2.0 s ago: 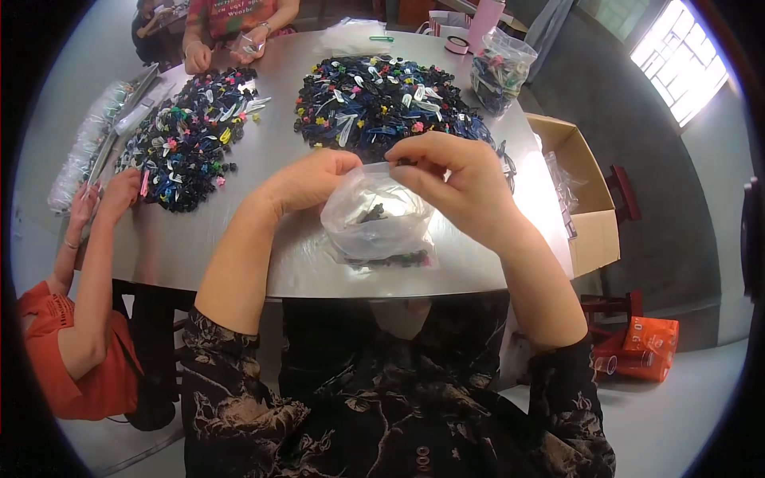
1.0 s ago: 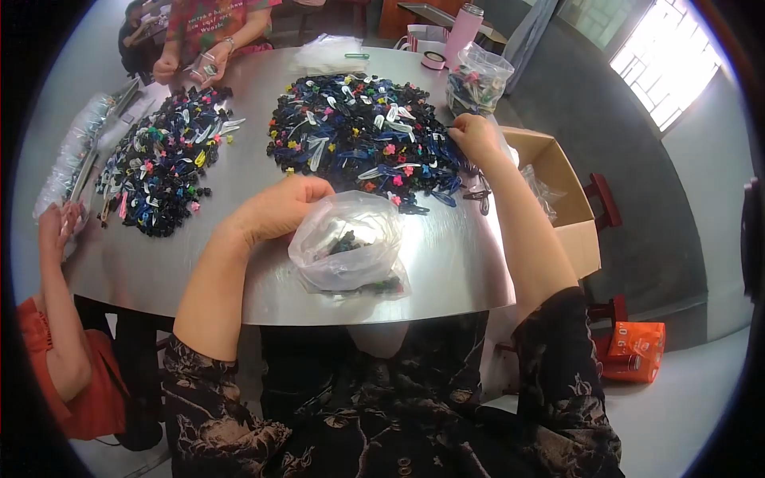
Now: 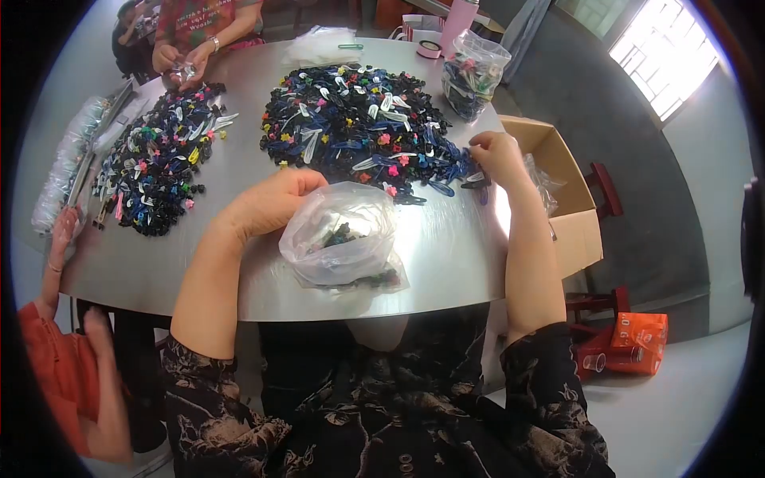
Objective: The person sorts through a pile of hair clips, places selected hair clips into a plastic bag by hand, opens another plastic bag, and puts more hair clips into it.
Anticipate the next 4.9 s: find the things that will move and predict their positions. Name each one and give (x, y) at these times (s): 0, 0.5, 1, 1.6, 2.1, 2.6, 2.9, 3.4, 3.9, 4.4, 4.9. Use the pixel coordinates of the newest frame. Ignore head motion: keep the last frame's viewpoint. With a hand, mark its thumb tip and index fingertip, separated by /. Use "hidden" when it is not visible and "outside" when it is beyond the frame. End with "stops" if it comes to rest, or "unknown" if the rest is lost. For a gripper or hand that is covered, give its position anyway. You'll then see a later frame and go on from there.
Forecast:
small dark hair clip: (470, 146) (462, 130) (367, 182) hidden hidden hidden hidden hidden hidden hidden hidden
right hand: (473, 147)/(472, 142) (462, 138)/(463, 132) (386, 198)/(378, 182) (450, 161)/(452, 152) (466, 154)/(466, 150) (450, 159)/(449, 148) (371, 196)/(366, 184) (424, 151)/(428, 142) (453, 162)/(450, 158) (474, 146)/(475, 140) (467, 158)/(469, 155)

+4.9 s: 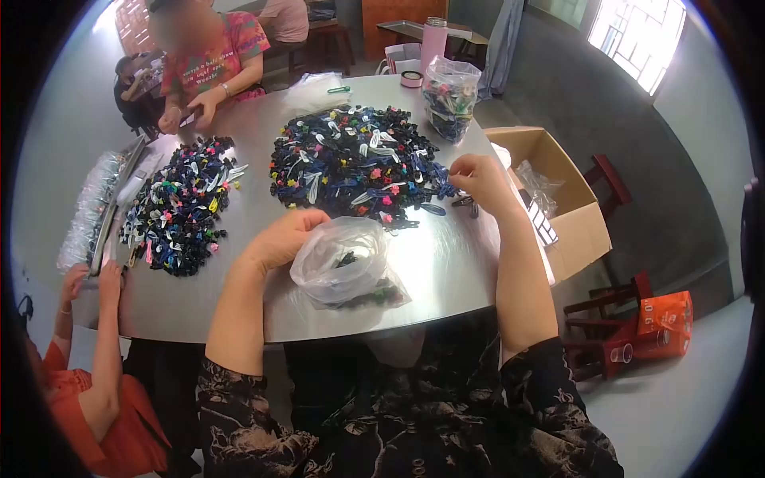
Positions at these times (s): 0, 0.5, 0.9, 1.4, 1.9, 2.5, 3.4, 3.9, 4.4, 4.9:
right hand: (451, 178)/(453, 175) (455, 191)/(451, 183) (467, 200)/(463, 195) (439, 181)/(438, 176) (444, 139)/(444, 143) (444, 178)/(443, 170) (437, 166)/(436, 159) (441, 165)/(439, 155) (458, 161)/(459, 156) (452, 154)/(452, 150)

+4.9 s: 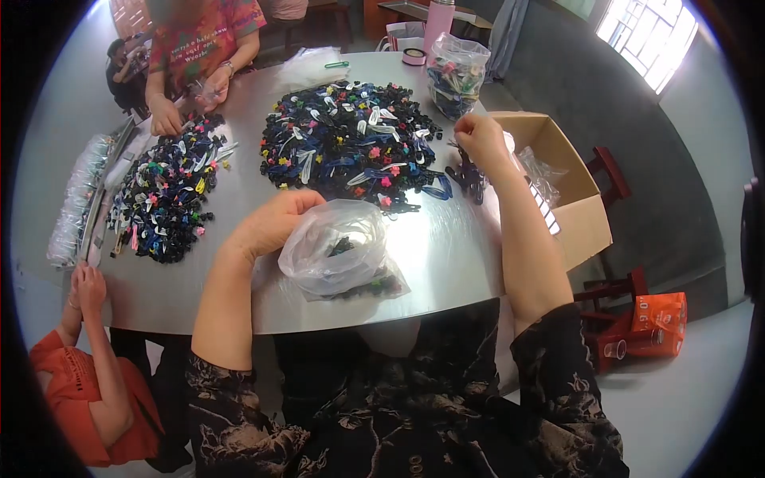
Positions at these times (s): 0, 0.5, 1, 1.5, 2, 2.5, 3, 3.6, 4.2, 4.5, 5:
right hand: (457, 135)/(457, 132) (453, 123)/(456, 121) (412, 133)/(408, 125) (473, 149)/(475, 144) (467, 138)/(462, 133) (442, 134)/(441, 129) (365, 193)/(358, 179) (465, 145)/(456, 137) (457, 154)/(458, 146) (455, 142)/(455, 135) (404, 136)/(398, 128)

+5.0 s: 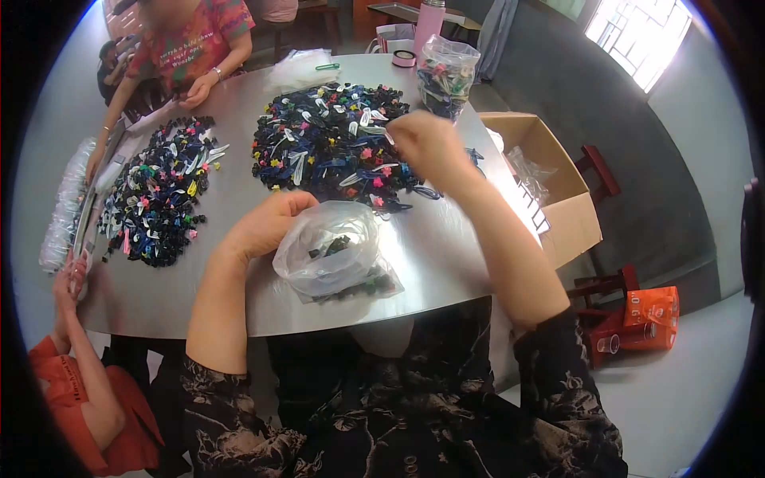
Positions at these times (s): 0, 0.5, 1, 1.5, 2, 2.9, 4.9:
right hand: (396, 136)/(390, 129) (469, 138)/(459, 136) (455, 146)/(455, 137) (439, 133)/(440, 127) (364, 197)/(354, 182) (432, 129)/(429, 124) unknown

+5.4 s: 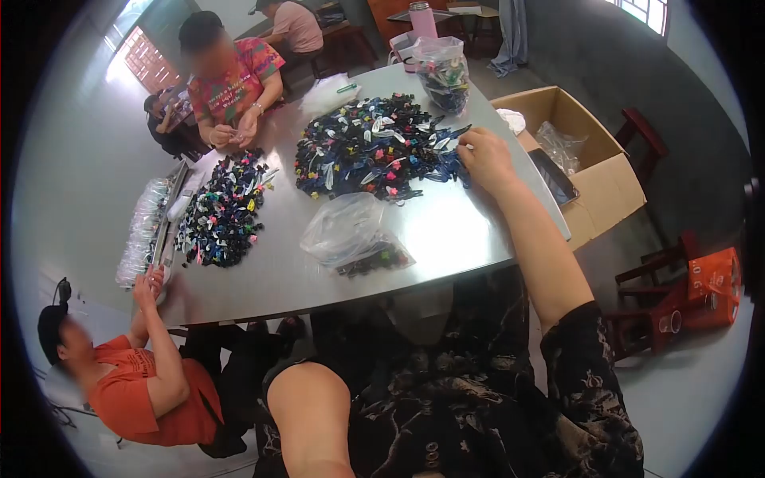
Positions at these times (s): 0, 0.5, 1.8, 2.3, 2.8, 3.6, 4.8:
translucent plastic bag with dark hair clips: (347, 233) (347, 233) (312, 214) stops
clear plastic bag with blue lettering: (559, 145) (559, 145) (559, 145) (556, 125) (542, 105) (438, 241) (422, 267)

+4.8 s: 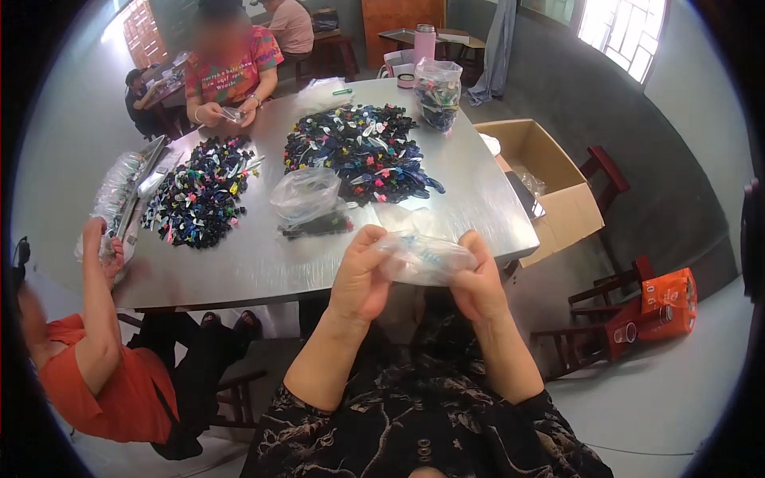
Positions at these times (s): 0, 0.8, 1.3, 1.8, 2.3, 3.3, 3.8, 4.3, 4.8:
clear plastic bag with blue lettering: (423, 251) (426, 241) (437, 243) (444, 235) (445, 221) (456, 156) (448, 147) (455, 145) (455, 145)
left hand: (391, 246)/(387, 232) (379, 240)/(374, 215) (402, 230)/(393, 235) (424, 216)/(416, 204) (445, 243)/(447, 229) (425, 194)/(421, 175) (414, 149)/(405, 148) (407, 175)/(407, 156) (400, 177)/(400, 174)
right hand: (455, 265)/(457, 253) (468, 249)/(479, 222) (474, 253)/(481, 220) (474, 245)/(464, 241) (461, 236)/(456, 217) (471, 146)/(472, 140) (470, 141)/(463, 125) (472, 140)/(481, 117) (413, 173)/(413, 168)

